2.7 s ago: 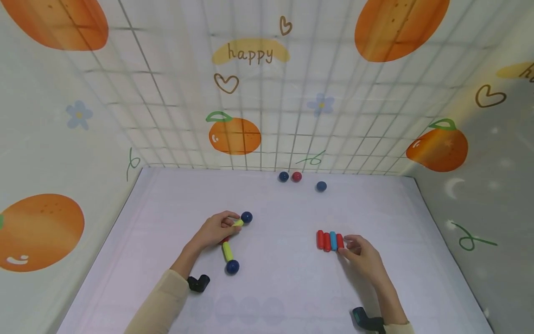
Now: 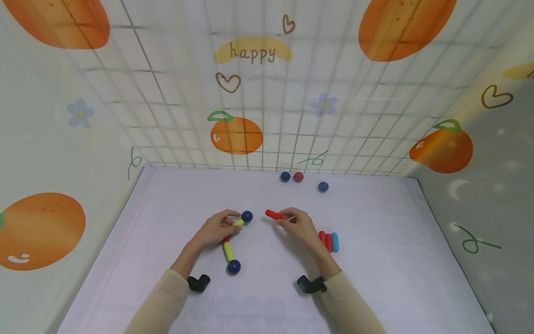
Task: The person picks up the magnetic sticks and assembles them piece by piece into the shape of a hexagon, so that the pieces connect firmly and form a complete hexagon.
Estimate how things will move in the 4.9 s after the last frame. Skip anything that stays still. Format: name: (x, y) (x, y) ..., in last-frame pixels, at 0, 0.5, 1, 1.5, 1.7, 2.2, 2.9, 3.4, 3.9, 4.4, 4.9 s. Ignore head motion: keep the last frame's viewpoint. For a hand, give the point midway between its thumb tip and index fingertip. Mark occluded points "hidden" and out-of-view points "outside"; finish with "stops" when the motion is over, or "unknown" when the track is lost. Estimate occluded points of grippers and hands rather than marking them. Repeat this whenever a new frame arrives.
chain of yellow magnetic sticks and balls: (226, 243) (226, 243) (228, 244) (230, 250) (230, 251) (229, 252) stops
red magnetic stick: (275, 215) (265, 217) (261, 218) (258, 219) (257, 218) (256, 218) stops
right hand: (276, 217) (267, 219) (263, 217) (261, 216) (261, 216) (259, 217) (268, 212) (290, 204) (318, 184) (324, 184) (323, 187)

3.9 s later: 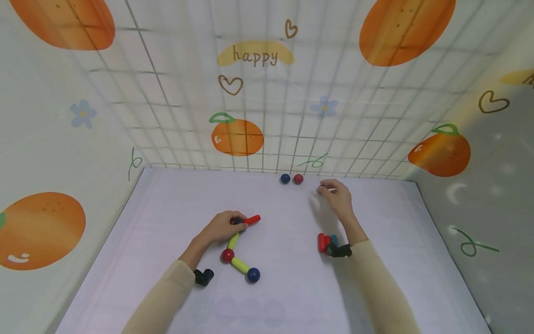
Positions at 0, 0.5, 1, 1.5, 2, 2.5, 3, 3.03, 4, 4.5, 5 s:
dark blue magnetic ball: (321, 189) (323, 189) (323, 189) (320, 185) (307, 191) (288, 201) (274, 211) (273, 211) (265, 214) (257, 216) (251, 214)
right hand: (318, 186) (324, 186) (323, 189) (319, 185) (306, 190) (286, 201) (272, 209) (272, 210) (263, 213) (261, 215) (275, 216)

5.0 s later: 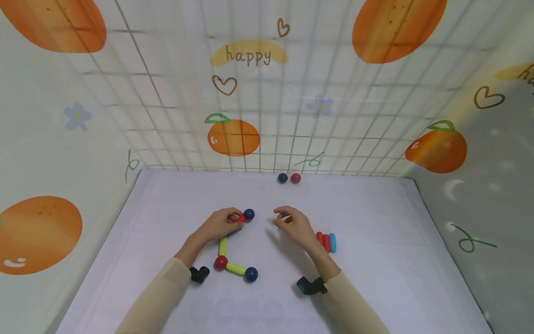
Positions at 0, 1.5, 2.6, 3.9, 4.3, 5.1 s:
light blue magnetic stick: (333, 242) (332, 241) (334, 239) (334, 236) (325, 229) (293, 219)
right hand: (272, 216) (327, 236) (335, 240) (336, 240) (328, 234) (296, 223)

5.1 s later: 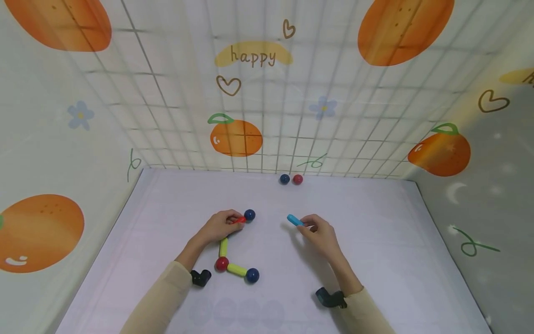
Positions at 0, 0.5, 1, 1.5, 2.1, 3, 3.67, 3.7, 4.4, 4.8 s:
chain of yellow magnetic sticks and balls: (222, 264) (222, 264) (222, 264) (222, 263) (227, 273) (232, 282) stops
red magnetic stick: (240, 220) (241, 221) (241, 220) (241, 220) (242, 225) (236, 240) (234, 241) (234, 241) (229, 239) (228, 240)
dark blue magnetic ball: (249, 215) (250, 215) (250, 215) (250, 215) (249, 219) (247, 223) (246, 223) (246, 223) (237, 221) (236, 221)
light blue magnetic stick: (295, 221) (279, 218) (270, 218) (264, 219) (263, 220) (261, 224) (260, 226) (260, 226) (252, 222) (251, 221)
left hand: (242, 222) (243, 222) (243, 222) (243, 222) (242, 226) (254, 224) (252, 226) (252, 226) (245, 223) (243, 223)
right hand: (298, 224) (282, 221) (273, 220) (267, 220) (267, 220) (265, 222) (265, 222) (265, 222) (283, 192) (298, 177)

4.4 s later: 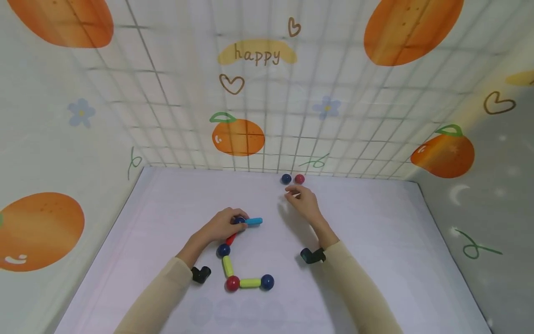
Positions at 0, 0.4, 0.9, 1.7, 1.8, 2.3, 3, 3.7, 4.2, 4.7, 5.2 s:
red magnetic ball: (300, 179) (299, 180) (300, 179) (297, 181) (295, 182) (286, 193) (274, 212) (266, 217) stops
right hand: (285, 192) (300, 177) (298, 179) (295, 181) (293, 182) (283, 193) (271, 212) (264, 217) (264, 218) (264, 219) (269, 217)

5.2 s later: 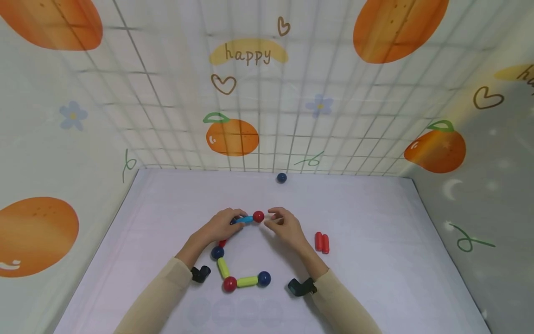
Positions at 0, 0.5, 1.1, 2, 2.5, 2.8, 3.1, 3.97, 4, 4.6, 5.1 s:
red magnetic stick: (325, 243) hidden hidden (325, 243) (328, 240) (328, 239) (330, 237) (306, 225) (305, 225) (286, 223) (271, 225)
right hand: (265, 216) (290, 221) (315, 233) (323, 243) (329, 244) (330, 243) (332, 241) (308, 230) (307, 230) (288, 227) (272, 228)

